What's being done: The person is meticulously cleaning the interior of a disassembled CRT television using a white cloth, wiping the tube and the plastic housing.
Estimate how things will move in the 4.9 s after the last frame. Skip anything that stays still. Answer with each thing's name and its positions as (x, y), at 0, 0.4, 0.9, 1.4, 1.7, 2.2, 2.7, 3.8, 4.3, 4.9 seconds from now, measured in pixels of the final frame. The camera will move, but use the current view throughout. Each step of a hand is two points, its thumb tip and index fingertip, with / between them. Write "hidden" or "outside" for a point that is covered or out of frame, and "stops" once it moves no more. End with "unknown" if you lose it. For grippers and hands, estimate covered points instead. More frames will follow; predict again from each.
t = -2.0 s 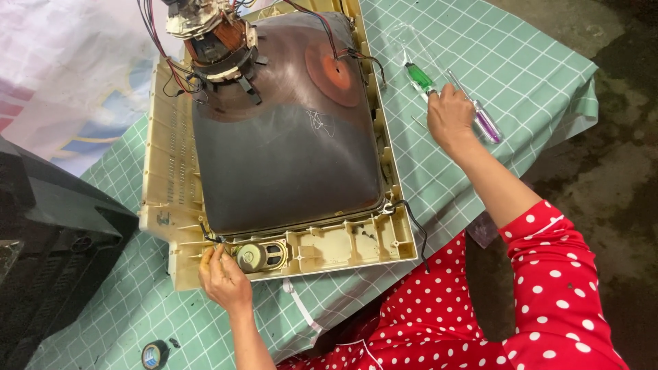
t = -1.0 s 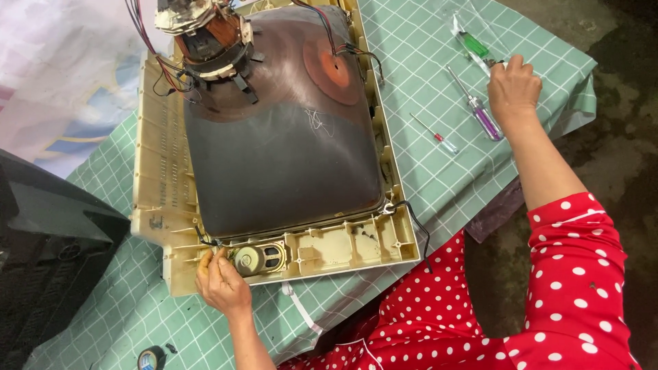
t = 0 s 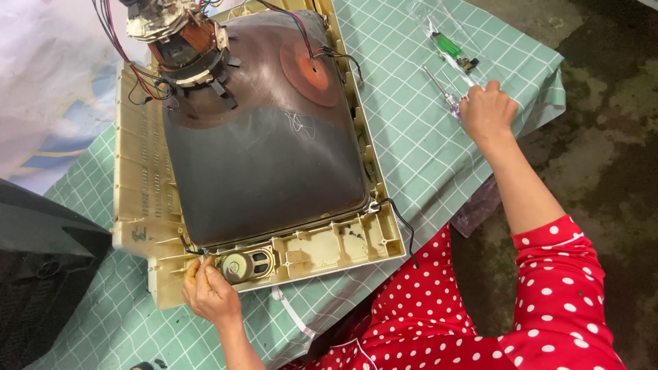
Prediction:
CRT television tube in beige housing: (261, 144) (261, 144) (248, 139) (249, 146) (249, 147) (247, 147) (248, 150) (251, 157) (250, 155) (250, 150)
white cleaning cloth: hidden hidden hidden hidden hidden hidden hidden hidden (295, 44) (342, 75)
left hand: (206, 269)/(208, 257) (205, 271)/(207, 259) (240, 291)/(203, 309) (272, 273)/(225, 294) (274, 274)/(229, 291) (239, 283)/(185, 285) (213, 284)/(163, 278) (203, 269)/(160, 277) (202, 270)/(164, 277) (201, 272)/(161, 284)
right hand: (470, 100)/(477, 105) (426, 108)/(429, 108) (360, 116)/(378, 129) (367, 123)/(383, 131) (370, 123)/(384, 133) (362, 153)/(373, 156) (350, 174)/(366, 179) (283, 58)/(255, 41) (315, 57)/(291, 43) (357, 80)/(340, 73)

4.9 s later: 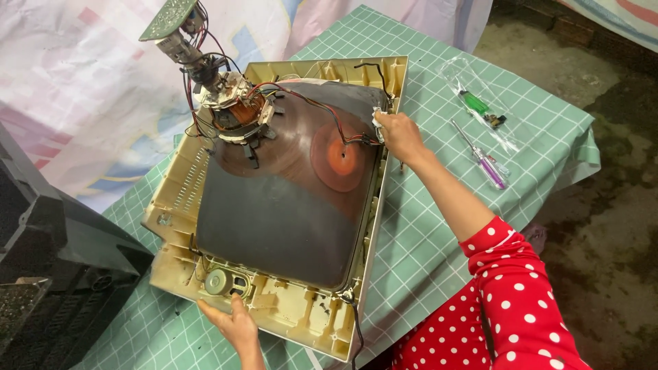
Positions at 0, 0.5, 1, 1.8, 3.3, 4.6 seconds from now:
white cleaning cloth: (378, 123) (351, 109) (375, 124) (370, 108) (380, 109) (376, 97)
right hand: (392, 128)/(376, 122) (358, 110)/(348, 104) (381, 127)/(375, 122) (372, 108)/(366, 101) (391, 108)/(378, 102) (383, 95)/(377, 87)

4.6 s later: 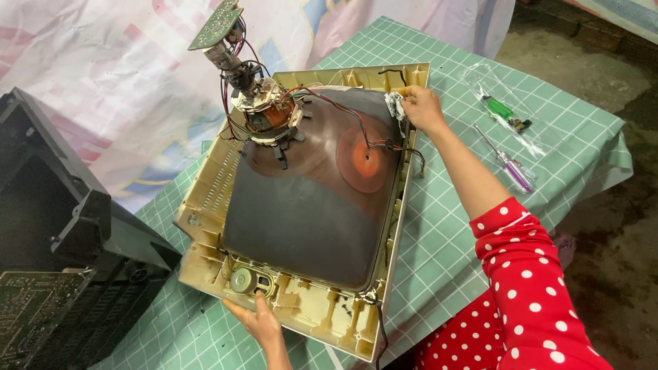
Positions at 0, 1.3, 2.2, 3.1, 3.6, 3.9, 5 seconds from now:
white cleaning cloth: (396, 105) (389, 96) hidden (397, 105) (319, 101) (304, 105) (330, 96)
right hand: (403, 103)/(396, 95) (392, 94)/(389, 90) (409, 122)/(407, 121) (405, 111)/(405, 104) (326, 99)/(320, 105) (310, 112)/(305, 112) (337, 95)/(329, 100)

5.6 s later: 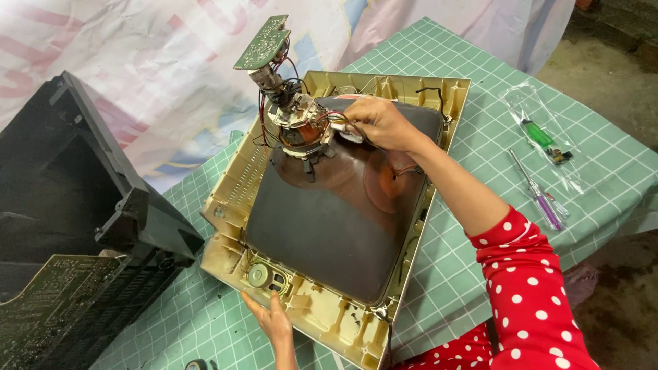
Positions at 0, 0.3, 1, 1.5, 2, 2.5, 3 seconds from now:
CRT television tube in beige housing: (337, 198) (337, 196) (332, 197) (326, 200) stops
white cleaning cloth: (347, 129) (352, 139) (397, 102) (387, 121) (412, 108) (414, 106) hidden
right hand: (349, 125)/(346, 130) (357, 133)/(348, 139) (408, 103)/(396, 100) (392, 127)/(382, 121) (433, 112)/(412, 104) (431, 114)/(415, 105) (415, 106)/(410, 110)

